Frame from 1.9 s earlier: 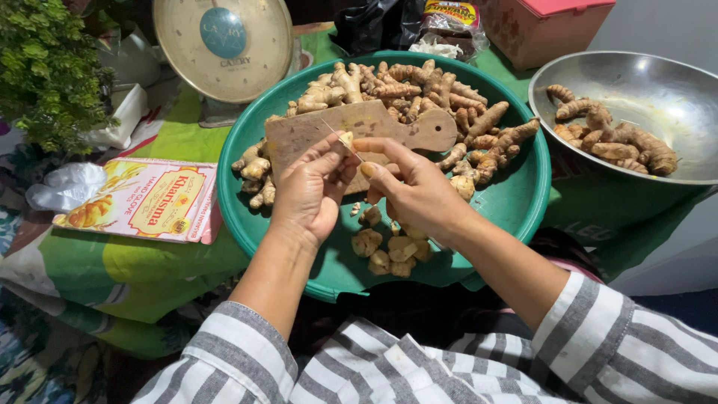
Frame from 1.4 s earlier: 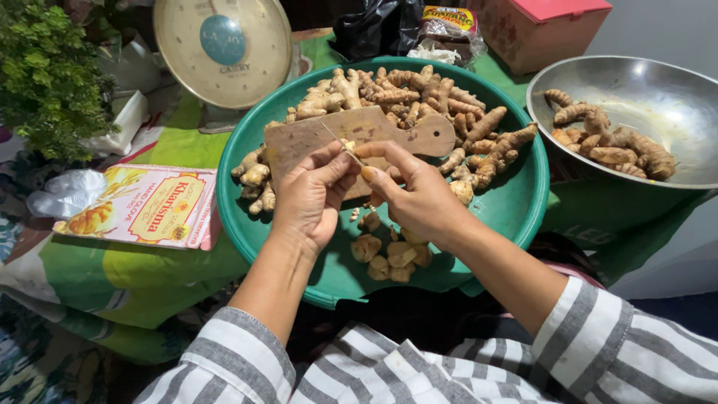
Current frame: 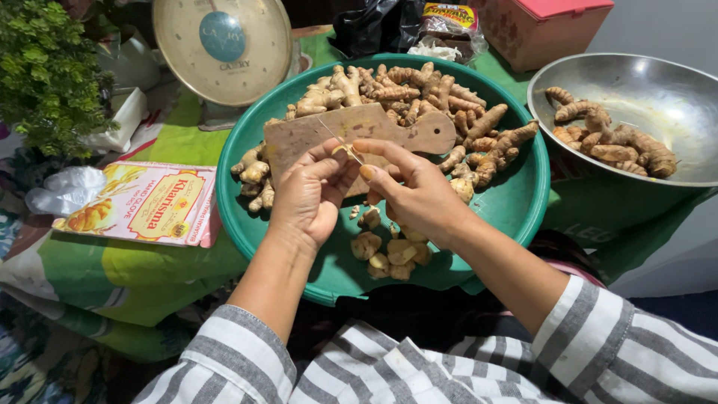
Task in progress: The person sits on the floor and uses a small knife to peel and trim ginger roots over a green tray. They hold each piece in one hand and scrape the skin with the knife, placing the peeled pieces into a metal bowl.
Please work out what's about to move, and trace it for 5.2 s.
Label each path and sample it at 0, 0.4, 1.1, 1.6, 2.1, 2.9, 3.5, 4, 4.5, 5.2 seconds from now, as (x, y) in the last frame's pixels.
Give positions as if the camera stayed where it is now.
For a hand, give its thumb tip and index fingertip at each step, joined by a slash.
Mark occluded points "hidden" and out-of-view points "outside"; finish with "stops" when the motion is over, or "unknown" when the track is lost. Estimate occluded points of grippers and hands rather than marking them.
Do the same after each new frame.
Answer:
small knife: (359, 160) (360, 163) (360, 163) (359, 163) (360, 163) (388, 183) (363, 160) (390, 178) (378, 182) (384, 179)
small ginger piece: (344, 149) (350, 156) (346, 153) (346, 152) (350, 159) (354, 154) (352, 156) (348, 155) (354, 160) (356, 163)
left hand: (337, 156)/(336, 145) (341, 159)/(341, 145) (338, 156)/(339, 145) (339, 152)/(342, 144) (342, 159)/(347, 146) (342, 153)/(349, 143) (341, 155)/(342, 149) (339, 151)/(342, 149) (346, 160)/(349, 152) (346, 159)/(350, 154)
right hand: (367, 173)/(352, 146) (368, 171)/(356, 153) (369, 170)/(354, 156) (368, 175)/(353, 150) (367, 172)/(355, 157) (380, 154)/(374, 160) (370, 168)/(359, 152) (383, 152)/(366, 148) (370, 167)/(357, 161) (374, 165)/(358, 156)

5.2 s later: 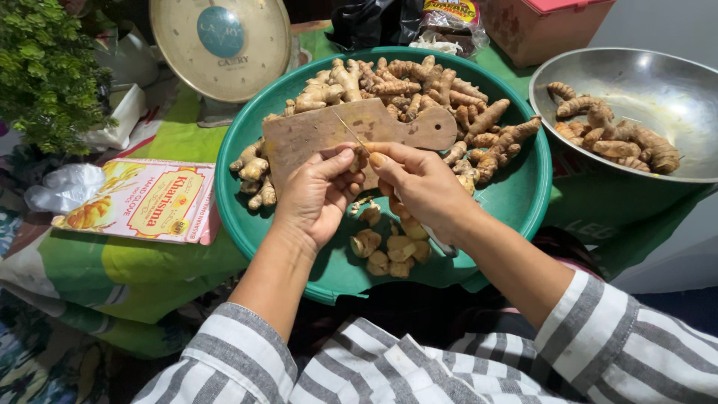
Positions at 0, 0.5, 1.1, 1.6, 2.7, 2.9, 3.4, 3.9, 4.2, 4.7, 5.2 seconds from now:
small knife: (385, 175) (393, 180) (387, 186) (384, 190) (391, 183) (388, 186) (390, 184) (390, 187) (393, 178) (386, 185) (364, 157)
small ginger piece: (357, 158) (357, 156) (344, 148) (346, 146) (354, 148) (344, 145) (348, 145) stops
left hand: (346, 154)/(350, 149) (347, 153)/(345, 149) (340, 154)/(337, 139) (339, 153)/(334, 140) (340, 152)/(336, 146) (332, 145)/(334, 139) (335, 146)/(334, 142) (340, 150)/(337, 145) stops
right hand: (375, 160)/(358, 151) (380, 154)/(361, 146) (370, 164)/(363, 147) (365, 170)/(352, 148) (381, 156)/(367, 155) (376, 158)/(356, 145) (380, 147)/(355, 137) (379, 156)/(352, 129) (379, 143)/(359, 120) (370, 159)/(350, 136) (364, 155)/(353, 129)

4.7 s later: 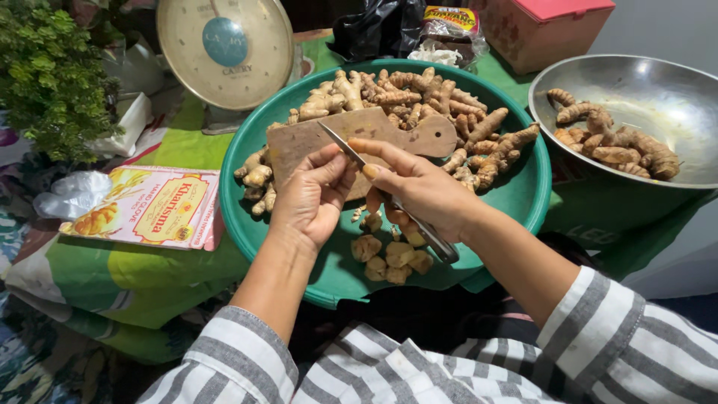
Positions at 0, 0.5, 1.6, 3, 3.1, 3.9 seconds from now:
small knife: (386, 193) (364, 166) (360, 162) (363, 171) (360, 166) (365, 170)

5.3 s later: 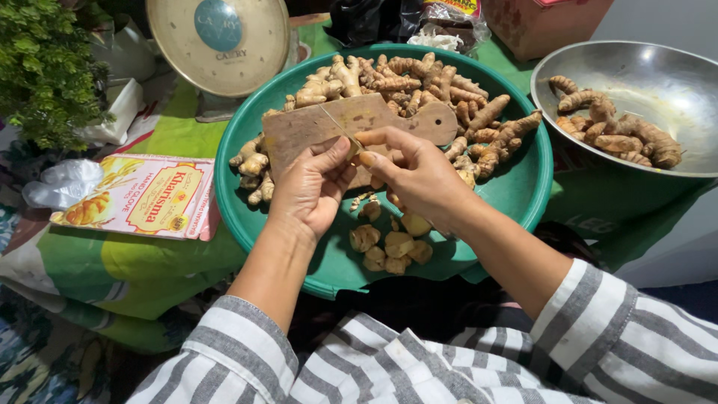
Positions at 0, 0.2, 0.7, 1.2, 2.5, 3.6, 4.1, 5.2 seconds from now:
small knife: (361, 150) (360, 152) (368, 163) (363, 156) (384, 175) (393, 167) (378, 163) (222, 249)
small ginger piece: (352, 147) (350, 146) (352, 149) (350, 147) (347, 146) (358, 175) (343, 160) (151, 240)
left hand: (339, 142)/(340, 139) (338, 142)/(338, 139) (337, 140)/(337, 139) (338, 140)/(334, 142) (332, 138)/(332, 143) (355, 155)/(358, 164) (316, 151)/(321, 145) (167, 232)/(140, 223)
right hand: (363, 157)/(351, 143) (365, 161)/(353, 143) (361, 157)/(349, 140) (361, 157)/(350, 141) (366, 154)/(353, 143) (366, 171)/(366, 171) (348, 138)/(355, 156) (162, 243)/(166, 221)

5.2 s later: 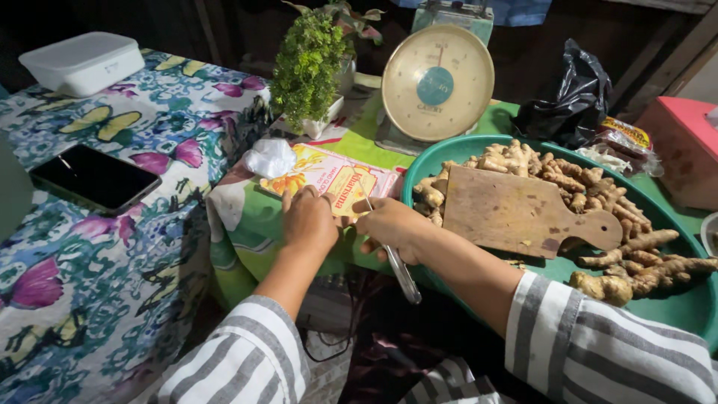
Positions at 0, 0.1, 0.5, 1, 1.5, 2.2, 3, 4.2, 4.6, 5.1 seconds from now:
small knife: (392, 251) (387, 250) (381, 246) (384, 217) (452, 222) (569, 262) (603, 241) (573, 249) (568, 252) (568, 252)
small ginger piece: (346, 221) (345, 221) hidden hidden hidden (534, 217) (532, 224) (523, 239) hidden hidden
left hand: (347, 219)/(331, 203) (341, 217)/(330, 205) (338, 215)/(330, 190) (364, 224)/(359, 205) (384, 197)/(375, 180) (531, 217)/(530, 216) (527, 224)/(520, 217) (524, 230)/(523, 221) (539, 245)/(544, 235) (543, 246)/(548, 236)
right hand: (358, 227)/(356, 210) (356, 226)/(353, 210) (352, 227)/(353, 207) (362, 200)/(360, 183) (424, 205)/(422, 189) (569, 214)/(537, 224) (631, 209)/(599, 208) (587, 235)/(565, 224) (602, 245)/(589, 224) outside

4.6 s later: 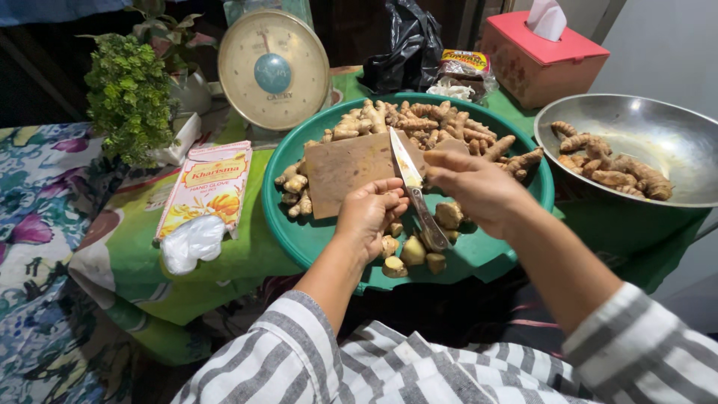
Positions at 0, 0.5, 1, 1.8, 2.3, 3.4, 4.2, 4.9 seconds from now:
wooden cutting board: (368, 167) (368, 167) (368, 167) (368, 167) (368, 167) (368, 167) (387, 154) (394, 147)
left hand: (397, 194)/(400, 183) (400, 193)/(403, 183) (397, 194)/(400, 183) (383, 186)/(388, 174) (379, 212)/(380, 205) (350, 186)/(350, 182) (355, 207)/(356, 207) (360, 201)/(356, 202)
right hand: (433, 176)/(423, 161) (424, 349)/(419, 352) (429, 339)/(420, 338) (489, 349)/(472, 350) (514, 282)/(488, 231) (324, 299)/(357, 291) (393, 226)/(376, 208) (483, 260)/(487, 192)

